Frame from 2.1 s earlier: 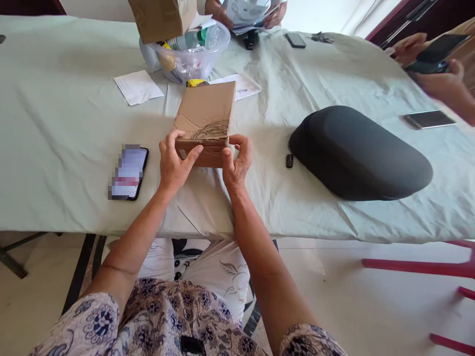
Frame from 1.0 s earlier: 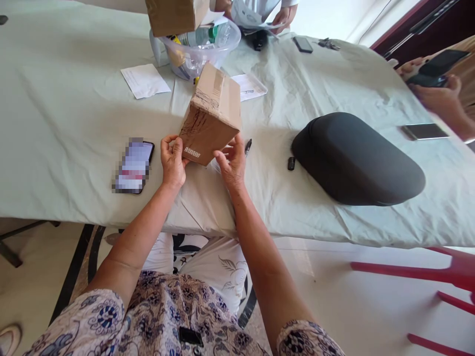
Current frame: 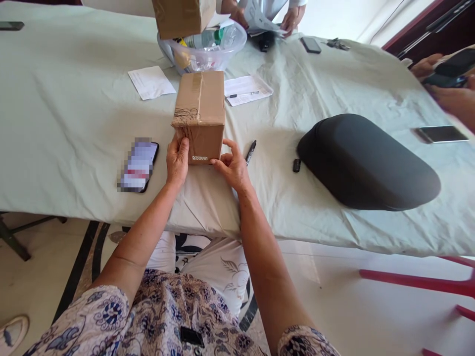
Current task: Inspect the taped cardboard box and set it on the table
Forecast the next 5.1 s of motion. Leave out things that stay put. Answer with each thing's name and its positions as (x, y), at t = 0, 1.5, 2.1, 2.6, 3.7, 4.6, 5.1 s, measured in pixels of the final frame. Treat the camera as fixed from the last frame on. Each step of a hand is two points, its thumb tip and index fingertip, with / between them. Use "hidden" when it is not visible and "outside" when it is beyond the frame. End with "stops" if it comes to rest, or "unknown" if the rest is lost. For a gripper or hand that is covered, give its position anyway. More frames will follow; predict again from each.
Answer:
taped cardboard box with scribbles: (200, 116) (227, 125) (209, 135) (220, 96) (217, 117) (219, 101) (228, 129)
left hand: (185, 139)/(188, 133) (220, 168)/(203, 140) (178, 148)/(169, 124) unknown
right hand: (210, 159)/(218, 143) (241, 151)/(270, 125) (258, 138)/(243, 144) (240, 144)/(252, 122) (231, 149)/(260, 121) (216, 163)/(240, 120) (283, 141)/(272, 131)

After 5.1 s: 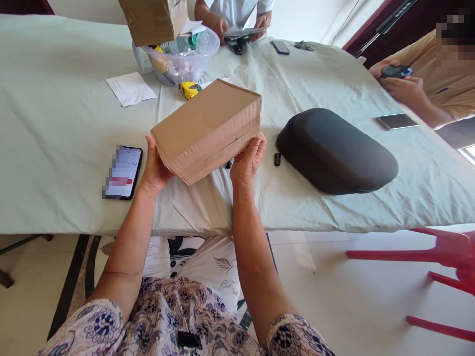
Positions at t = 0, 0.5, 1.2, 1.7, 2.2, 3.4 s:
taped cardboard box with scribbles: (207, 131) (197, 127) (197, 113) (203, 105) (208, 107) (191, 121)
left hand: (144, 129)/(179, 134) (147, 135)/(154, 123) (160, 140)/(156, 126) (171, 155)/(157, 125) (164, 143)/(161, 134) (164, 144)/(150, 127)
right hand: (259, 138)/(249, 129) (242, 136)/(237, 147) (245, 138)/(235, 149) (244, 138)/(230, 140) (230, 145)/(228, 144) (240, 140)/(225, 144)

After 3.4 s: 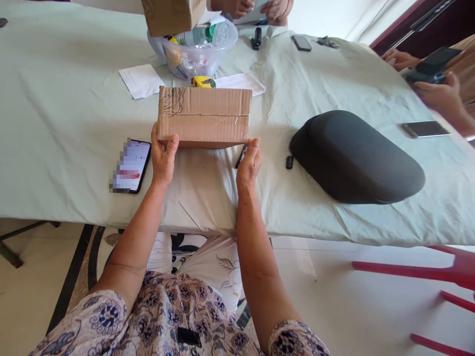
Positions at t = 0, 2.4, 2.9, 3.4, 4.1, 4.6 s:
taped cardboard box with scribbles: (204, 117) (194, 123) (197, 120) (181, 105) (224, 126) (219, 126)
left hand: (175, 138)/(162, 120) (160, 133)/(151, 133) (154, 133)/(148, 127) (200, 154)/(147, 114) (202, 167)/(182, 118) (194, 169)/(184, 119)
right hand: (254, 139)/(237, 142) (228, 149)/(229, 147) (234, 146)/(235, 148) (193, 165)/(202, 167) (250, 149)/(280, 128) (204, 141)/(230, 122)

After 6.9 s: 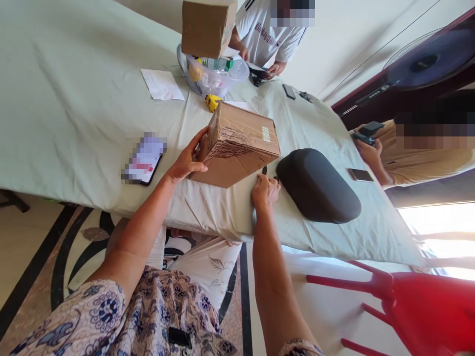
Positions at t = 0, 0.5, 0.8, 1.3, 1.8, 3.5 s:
black marker pen: (263, 174) (299, 156) (258, 181) (234, 182) hidden (253, 167)
left hand: (205, 168)/(209, 128) (207, 170)/(209, 127) (207, 169)/(208, 128) (207, 171)/(208, 128) (206, 168)/(208, 127) (142, 152)/(142, 156)
right hand: (259, 181)/(255, 176) (283, 175)/(289, 159) (245, 188)/(248, 176) (225, 186)/(223, 177) unknown

